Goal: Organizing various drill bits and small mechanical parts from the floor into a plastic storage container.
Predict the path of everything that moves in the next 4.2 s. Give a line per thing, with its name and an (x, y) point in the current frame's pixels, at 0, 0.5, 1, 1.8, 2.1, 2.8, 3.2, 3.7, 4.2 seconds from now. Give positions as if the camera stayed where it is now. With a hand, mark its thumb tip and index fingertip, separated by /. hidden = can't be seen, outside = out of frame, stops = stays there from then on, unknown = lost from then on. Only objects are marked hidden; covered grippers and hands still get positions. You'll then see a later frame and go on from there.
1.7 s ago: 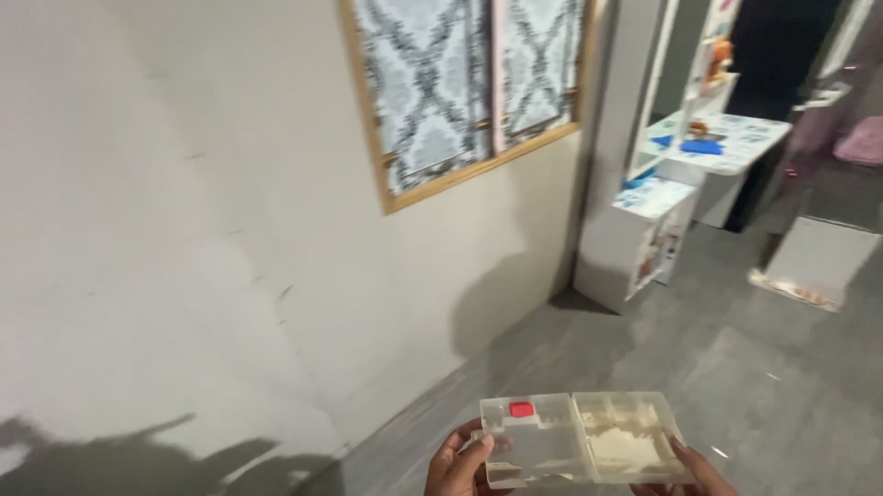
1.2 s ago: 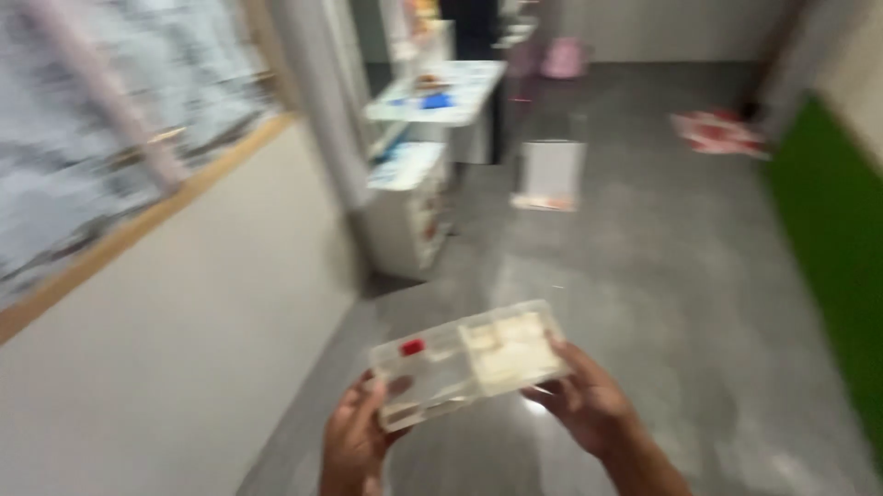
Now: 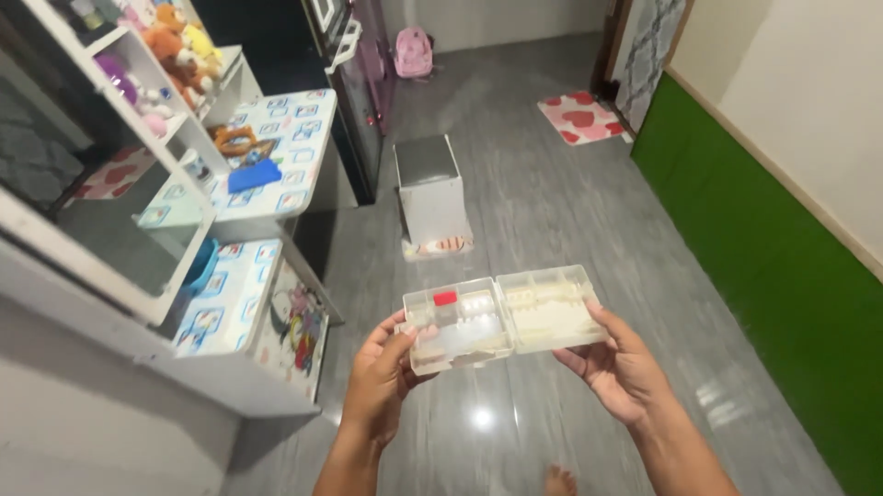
clear plastic storage case with red latch: (502, 320) (492, 155) (414, 94) (327, 60) (308, 71) (296, 113) (295, 122) stops
left hand: (410, 327)/(413, 311) (430, 170)/(427, 168) (364, 102)/(362, 106) (302, 68)/(292, 78) (284, 82)/(275, 90) (283, 130)/(268, 132) (289, 138)/(271, 141) (288, 136)/(277, 138) (293, 140)/(283, 139)
right hand: (598, 303)/(570, 301) (557, 131)/(539, 142) (459, 71)/(450, 80) (359, 40)/(356, 47) (334, 52)/(332, 58) (311, 96)/(313, 100) (310, 104)/(312, 108) stops

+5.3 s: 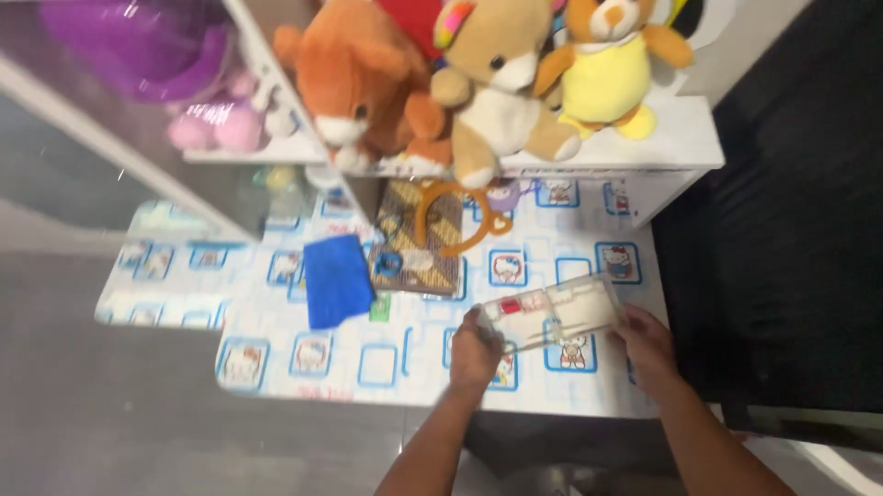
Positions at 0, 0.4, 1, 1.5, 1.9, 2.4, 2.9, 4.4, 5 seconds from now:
clear plastic storage case with red latch: (549, 314) (546, 318) (545, 316) (535, 311) (531, 297) (526, 312) (527, 398) hidden hidden
left hand: (497, 342)/(478, 310) (493, 344)/(483, 333) (493, 341)/(484, 333) (481, 344)/(473, 336) (487, 339)/(475, 328) (470, 379)/(433, 368) outside outside outside
right hand: (619, 327)/(622, 310) (614, 325)/(620, 304) (614, 322)/(620, 305) (599, 302)/(599, 290) (594, 294)/(594, 277) (543, 281)/(545, 257) outside/(273, 494) outside outside

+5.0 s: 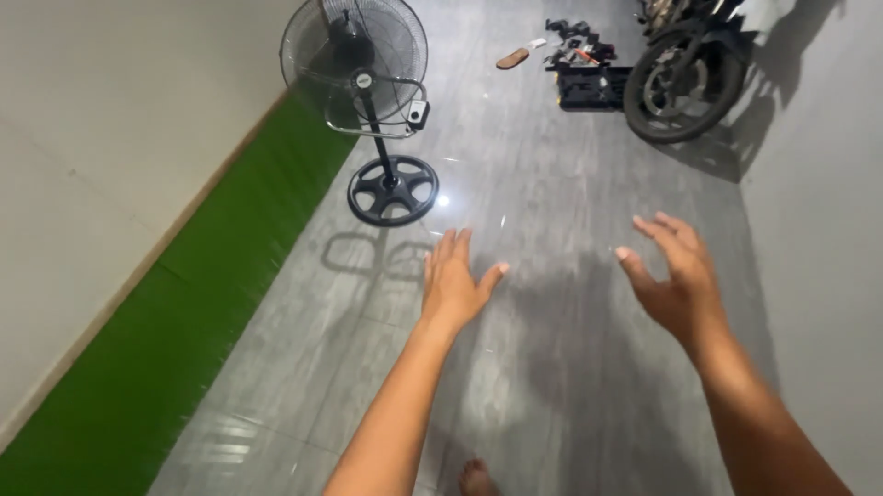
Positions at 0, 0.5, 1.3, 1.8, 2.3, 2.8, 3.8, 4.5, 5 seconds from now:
left hand: (505, 275)/(462, 234) (524, 177)/(492, 146) (546, 84)/(521, 61) (530, 28)/(513, 6) outside outside outside outside outside
right hand: (617, 258)/(634, 227) (608, 159)/(621, 133) (624, 50)/(632, 28) outside outside outside outside outside outside

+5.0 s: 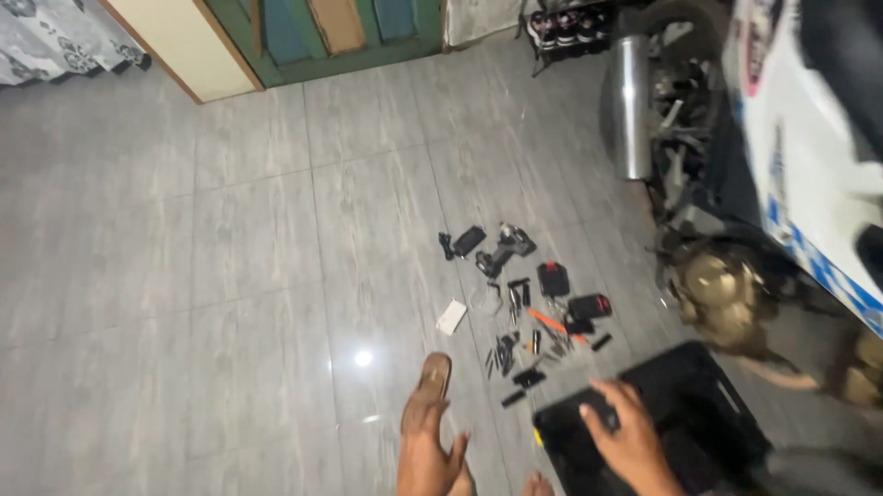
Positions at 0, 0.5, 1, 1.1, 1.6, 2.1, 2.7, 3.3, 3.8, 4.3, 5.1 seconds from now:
black and gray cylindrical drill attachment: (506, 343) (506, 343) (514, 340) (513, 341) (481, 410) (476, 382) (475, 382) (475, 384) (486, 384) (555, 297) outside
small bunch of dark screwdriver bits: hidden hidden hidden hidden hidden (513, 367) (520, 370) (516, 375) (539, 382) (615, 488) outside
left hand: (465, 436)/(446, 403) (479, 404)/(469, 389) (483, 377)/(475, 369) (485, 374)/(477, 368) (490, 398)/(491, 399) (463, 362)/(477, 365) (464, 362)/(477, 366) (463, 363)/(478, 367) (464, 362)/(495, 360) (535, 266)/(606, 285) outside
right hand: (586, 408)/(597, 382) (511, 357)/(530, 342) (504, 345)/(519, 329) (504, 347)/(516, 331) (495, 401)/(503, 378) (510, 369)/(520, 357) (516, 375)/(522, 367) (513, 379)/(518, 370) (555, 376)/(535, 363) (772, 391)/(689, 342) unknown

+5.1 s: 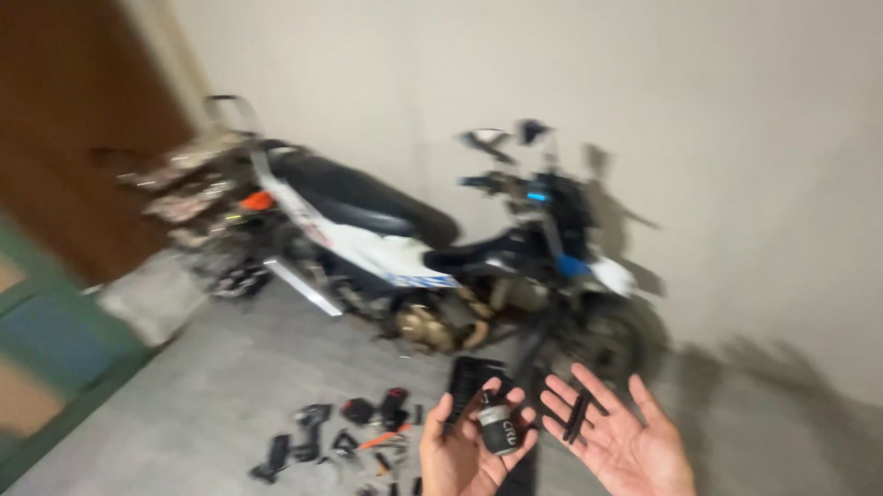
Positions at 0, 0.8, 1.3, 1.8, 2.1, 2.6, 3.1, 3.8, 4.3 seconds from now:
black and gray cylindrical drill attachment: (497, 423) outside outside outside outside hidden hidden hidden hidden
small bunch of dark screwdriver bits: (577, 415) outside outside hidden hidden hidden hidden hidden hidden
left hand: (445, 397)/(497, 384) outside outside outside outside unknown
right hand: (639, 379)/(574, 371) outside outside unknown

